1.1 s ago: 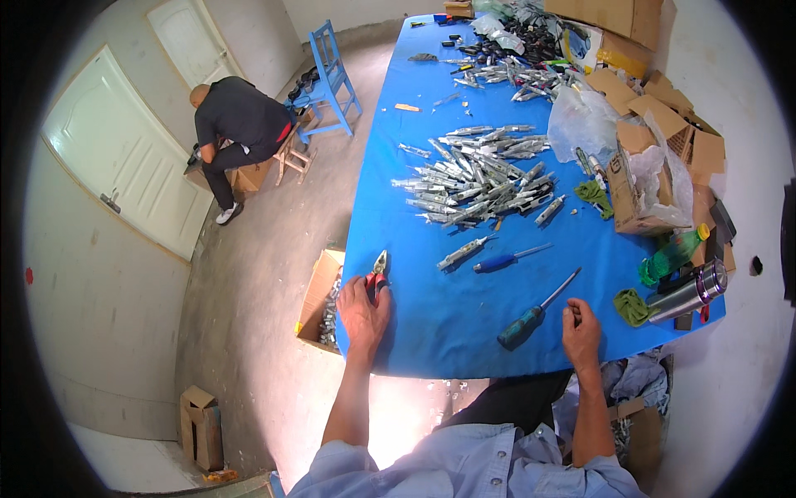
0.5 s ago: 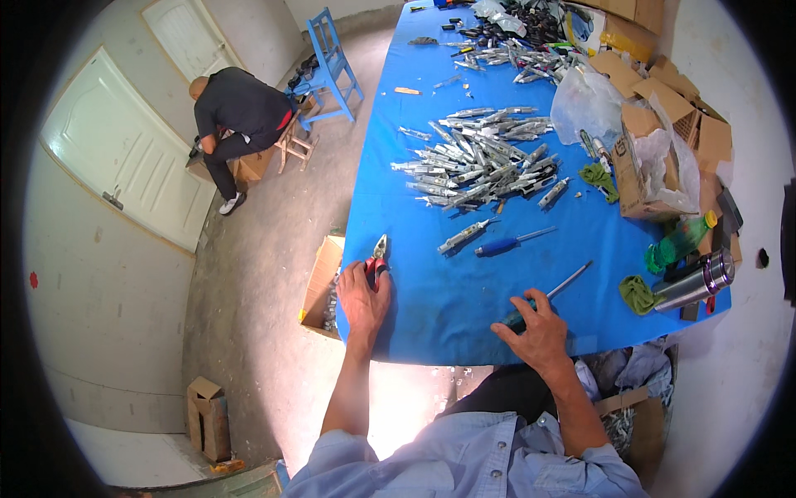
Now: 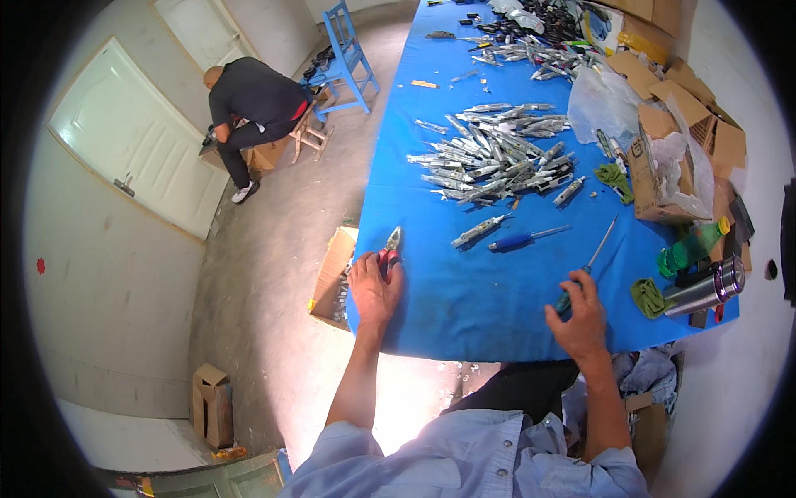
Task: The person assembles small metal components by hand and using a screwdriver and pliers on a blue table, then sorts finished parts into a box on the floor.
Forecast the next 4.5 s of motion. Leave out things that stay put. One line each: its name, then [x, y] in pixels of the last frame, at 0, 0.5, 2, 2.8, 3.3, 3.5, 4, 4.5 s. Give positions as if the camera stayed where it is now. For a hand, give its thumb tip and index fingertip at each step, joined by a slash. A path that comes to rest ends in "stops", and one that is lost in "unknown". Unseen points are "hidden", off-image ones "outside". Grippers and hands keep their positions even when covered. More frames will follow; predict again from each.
large green-handled screwdriver: [582, 273] [596, 257] stops
left hand: [396, 267]/[378, 256] [398, 267]/[381, 256] [396, 266]/[381, 255] [394, 263]/[379, 253] [391, 262]/[373, 251] [390, 263]/[372, 251] [386, 261]/[369, 250] [470, 261]/[464, 242]
right hand: [553, 309]/[565, 287] [571, 292]/[578, 278] [584, 288]/[588, 272] [578, 290]/[583, 276] [574, 288]/[579, 274] stops

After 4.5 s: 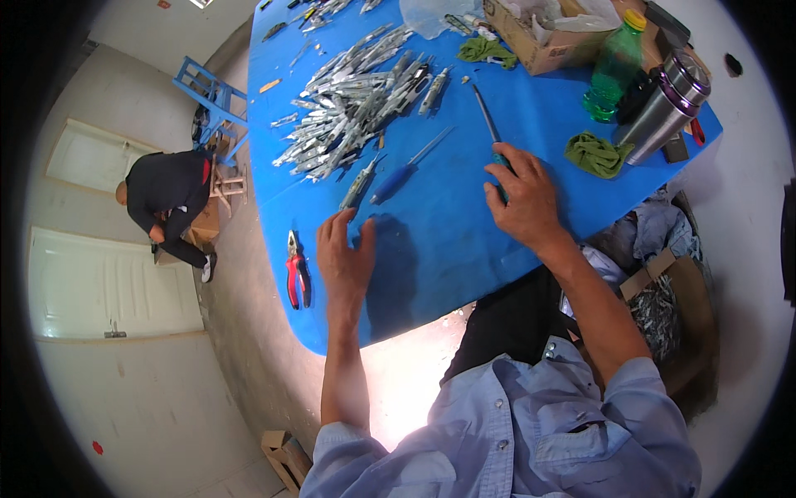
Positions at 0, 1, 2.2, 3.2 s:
large green-handled screwdriver: [496, 141] [496, 141] [464, 150] [465, 151]
small blue-handled screwdriver: [409, 167] [489, 116] [521, 124] [521, 127]
left hand: [366, 225]/[349, 211] [492, 135]/[483, 143] [455, 185]/[447, 182] [460, 183]/[454, 182]
right hand: [492, 186]/[492, 170] [523, 157]/[531, 145] [517, 163]/[517, 156] [526, 162]/[525, 156]

